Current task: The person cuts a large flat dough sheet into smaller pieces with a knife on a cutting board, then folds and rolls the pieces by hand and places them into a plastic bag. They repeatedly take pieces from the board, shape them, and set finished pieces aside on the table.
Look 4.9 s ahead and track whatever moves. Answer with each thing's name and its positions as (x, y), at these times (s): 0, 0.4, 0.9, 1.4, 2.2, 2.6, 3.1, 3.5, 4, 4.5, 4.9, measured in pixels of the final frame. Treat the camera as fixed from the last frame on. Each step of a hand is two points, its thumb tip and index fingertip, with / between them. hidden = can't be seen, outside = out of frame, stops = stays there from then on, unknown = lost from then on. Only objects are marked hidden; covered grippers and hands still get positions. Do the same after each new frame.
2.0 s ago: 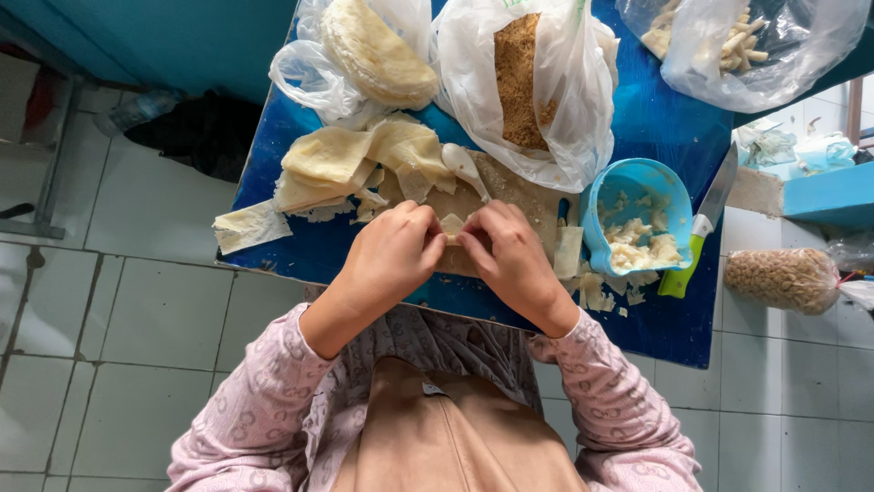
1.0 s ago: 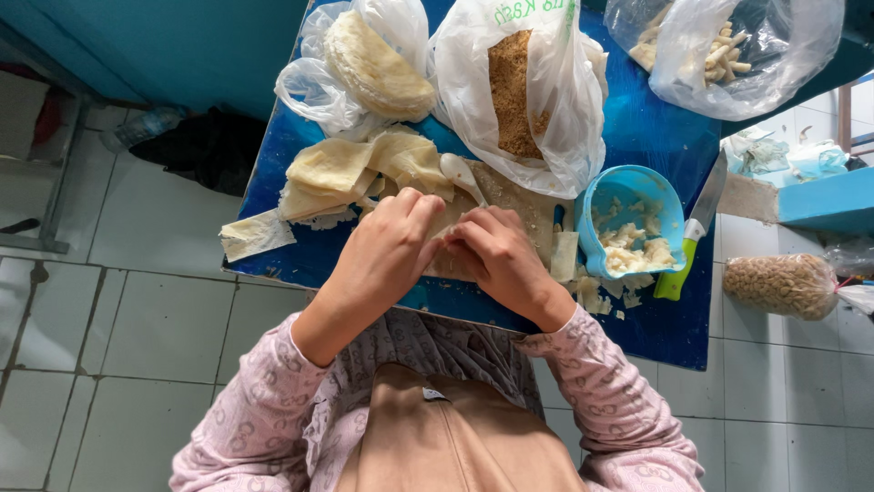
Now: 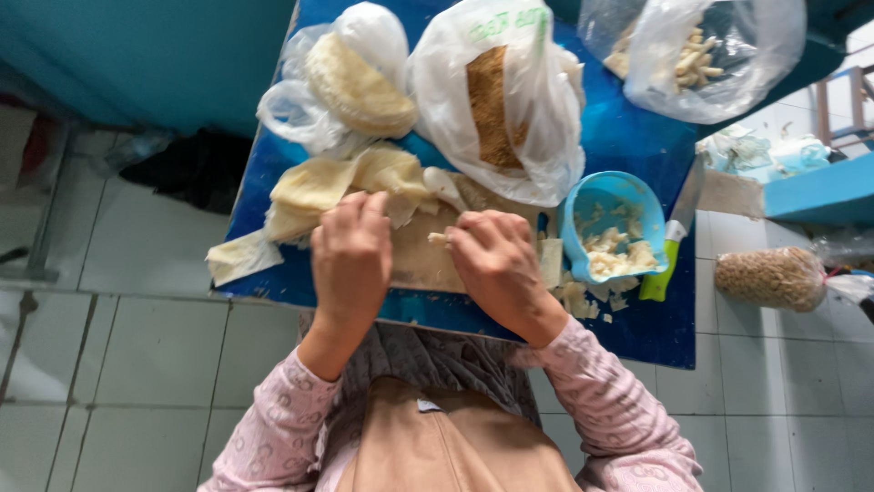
small dough roll: (438, 238) (787, 5) hidden hidden hidden hidden hidden hidden hidden hidden hidden
white plastic spoon: (445, 187) (445, 187) (445, 187) (445, 187) (497, 153) stops
thin dough piece: hidden hidden (401, 209) (390, 218) (468, 260) (455, 262) (428, 276) (428, 276) (428, 276) (432, 268) (430, 229)
thin dough piece: hidden hidden hidden hidden hidden hidden hidden (420, 227) (440, 202) (429, 206) (429, 206)
left hand: (387, 228)/(382, 195) (397, 204)/(389, 193) (390, 199)/(390, 192) (382, 209)/(402, 199) (454, 238)/(451, 234) (441, 241)/(434, 235) (364, 233)/(357, 218) (413, 227)/(404, 211) (430, 195)/(428, 172) (421, 257)/(412, 254) (420, 216)/(415, 203)
right hand: (459, 247)/(454, 232) (806, 18)/outside (397, 178)/(403, 174) (431, 227)/(425, 215) (507, 189)/(508, 168) (462, 275)/(463, 263) (384, 216)/(399, 206) (444, 208)/(435, 209) (450, 200)/(459, 193) (445, 257)/(455, 254) (450, 217)/(454, 210)

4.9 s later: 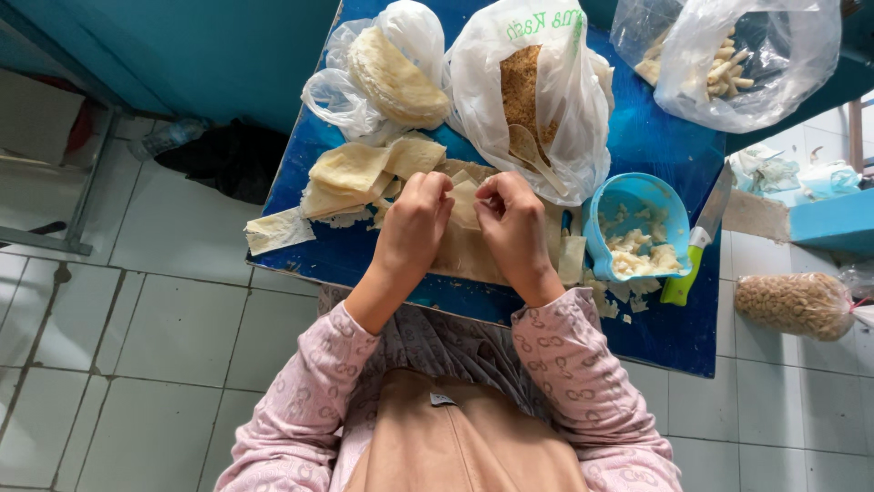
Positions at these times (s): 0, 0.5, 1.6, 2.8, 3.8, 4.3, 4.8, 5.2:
stack of cut dough sheets: (415, 156) (415, 156) (415, 156) (391, 168) (411, 204) (397, 241) (402, 235) (391, 233)
left hand: (451, 199)/(447, 186) (372, 196)/(370, 171) (448, 228)/(434, 210) (375, 200)/(367, 191) (415, 230)/(421, 214) (393, 255)/(396, 231) (403, 247)/(412, 233) (378, 247)/(384, 229)
right hand: (479, 203)/(484, 195) (418, 186)/(424, 175) (476, 232)/(482, 221) (397, 168)/(403, 155) (442, 230)/(445, 221) (481, 203)/(485, 181) (422, 255)/(422, 234) (515, 191)/(516, 174)

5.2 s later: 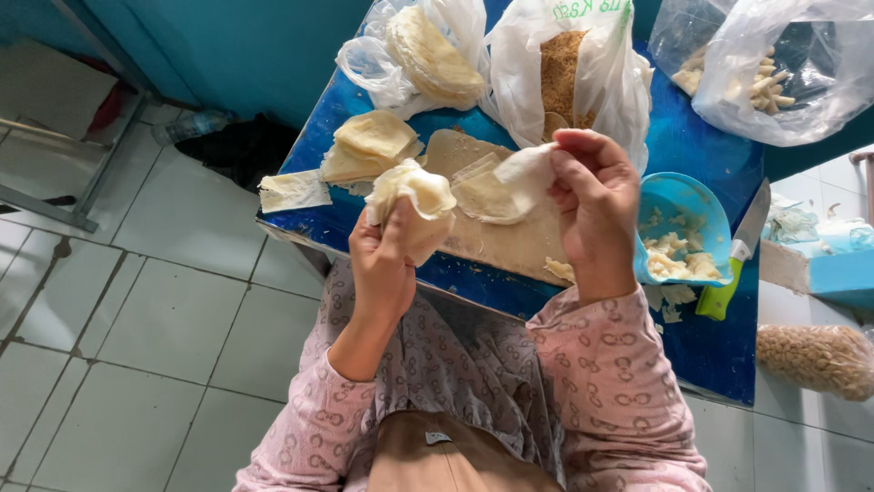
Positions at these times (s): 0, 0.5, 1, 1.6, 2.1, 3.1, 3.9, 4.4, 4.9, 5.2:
stack of cut dough sheets: (412, 205) (408, 207) (443, 207) (411, 162) (426, 186) (451, 241) (452, 264) (440, 245) (405, 237) (432, 218)
left hand: (402, 205)/(410, 189) (392, 208)/(398, 188) (448, 226)/(441, 195) (428, 182)/(413, 146) (428, 203)/(421, 171) (440, 255)/(448, 229) (440, 249)/(454, 238) (446, 249)/(437, 230) (458, 234)/(433, 217) (456, 206)/(436, 187)
right hand: (557, 155)/(561, 137) (474, 221)/(466, 193) (479, 233)/(483, 214) (517, 130)/(516, 123) (483, 202)/(485, 192) (486, 287)/(472, 263) (585, 226)/(577, 201) (484, 266)/(491, 254) (488, 243)/(489, 233) (482, 203)/(491, 182)

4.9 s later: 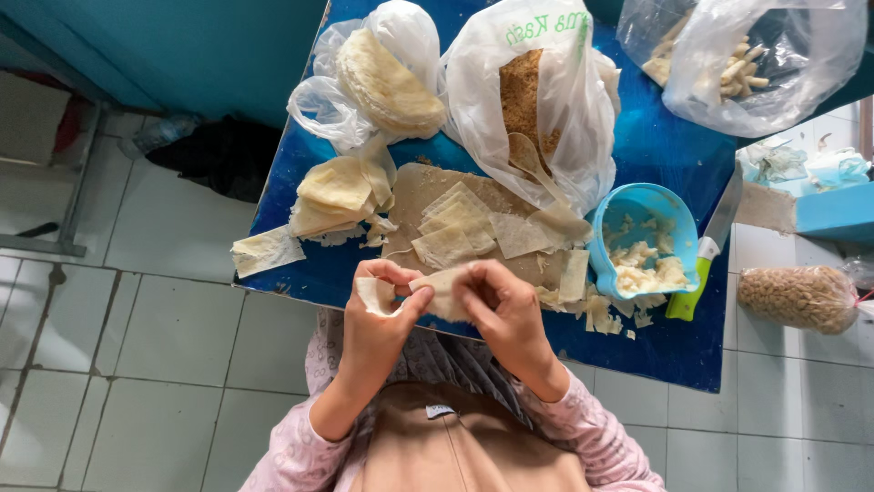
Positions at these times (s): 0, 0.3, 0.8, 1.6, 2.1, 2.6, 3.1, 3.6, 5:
stack of cut dough sheets: (378, 295) (404, 278) (394, 285) (416, 296) (444, 327) (438, 281) stops
left hand: (428, 290)/(403, 276) (423, 266)/(401, 252) (388, 299)/(395, 255) (413, 304)/(424, 293) (440, 334)/(439, 322) (430, 280)/(427, 257) (430, 263)/(429, 254) (423, 257)/(418, 245) (408, 262)/(403, 253)
right hand: (458, 294)/(458, 282) (447, 261)/(454, 241) (408, 298)/(415, 284) (454, 342)/(456, 313) (466, 336)/(472, 315) (460, 296)/(470, 289) (661, 309)/(678, 286) (648, 302)/(662, 285) (616, 302)/(626, 289)

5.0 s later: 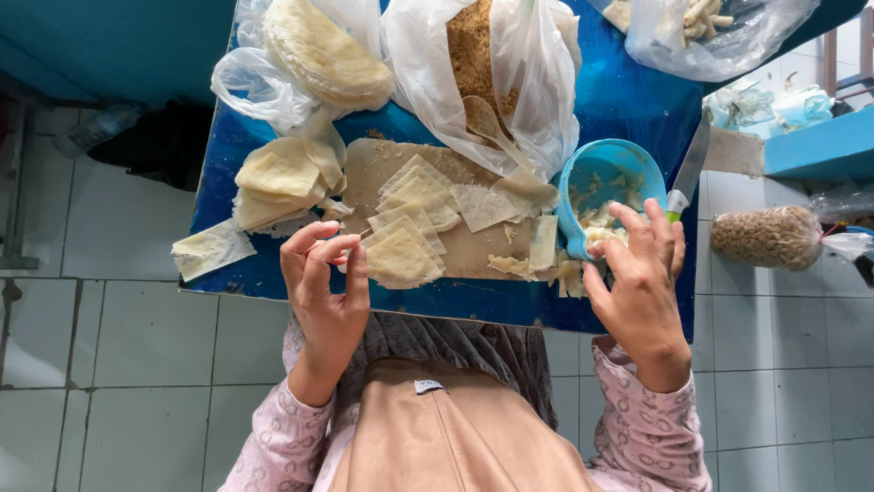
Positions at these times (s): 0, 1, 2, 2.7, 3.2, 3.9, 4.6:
left hand: (362, 249)/(355, 240) (372, 265)/(365, 256) (382, 263)/(372, 240) (369, 267)/(358, 243) (365, 246)/(365, 233) stops
right hand: (585, 268)/(594, 254) (443, 260)/(383, 237) (583, 266)/(590, 250) (576, 271)/(597, 252) (438, 244)/(387, 215) (447, 248)/(419, 218) (437, 233)/(377, 201)

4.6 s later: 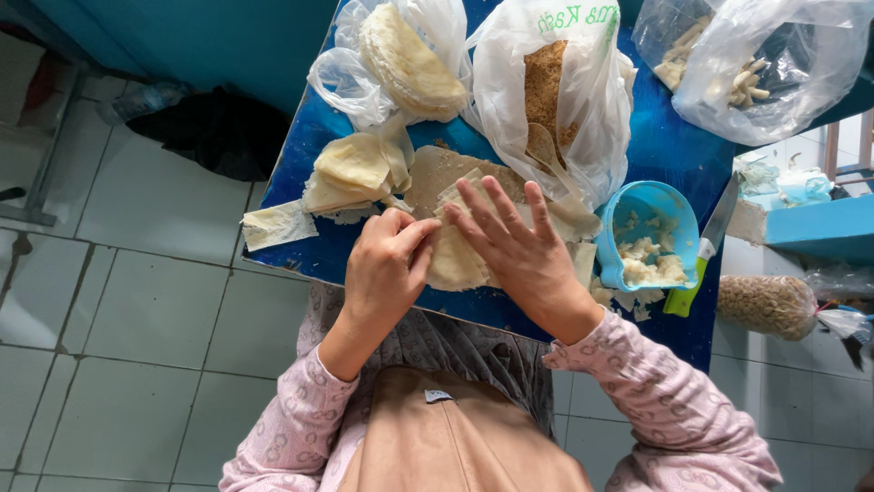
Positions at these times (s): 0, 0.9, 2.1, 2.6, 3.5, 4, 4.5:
left hand: (432, 240)/(437, 225) (444, 210)/(451, 198) (441, 211)/(448, 198) (451, 211)/(459, 201) (446, 225)/(448, 212) (450, 240)/(446, 233) (449, 241)/(443, 234)
right hand: (499, 240)/(453, 201) (516, 218)/(468, 183) (579, 239)/(539, 184) (646, 343)/(633, 301) (603, 362)/(617, 313) (561, 238)/(577, 186) (541, 279)/(546, 241)

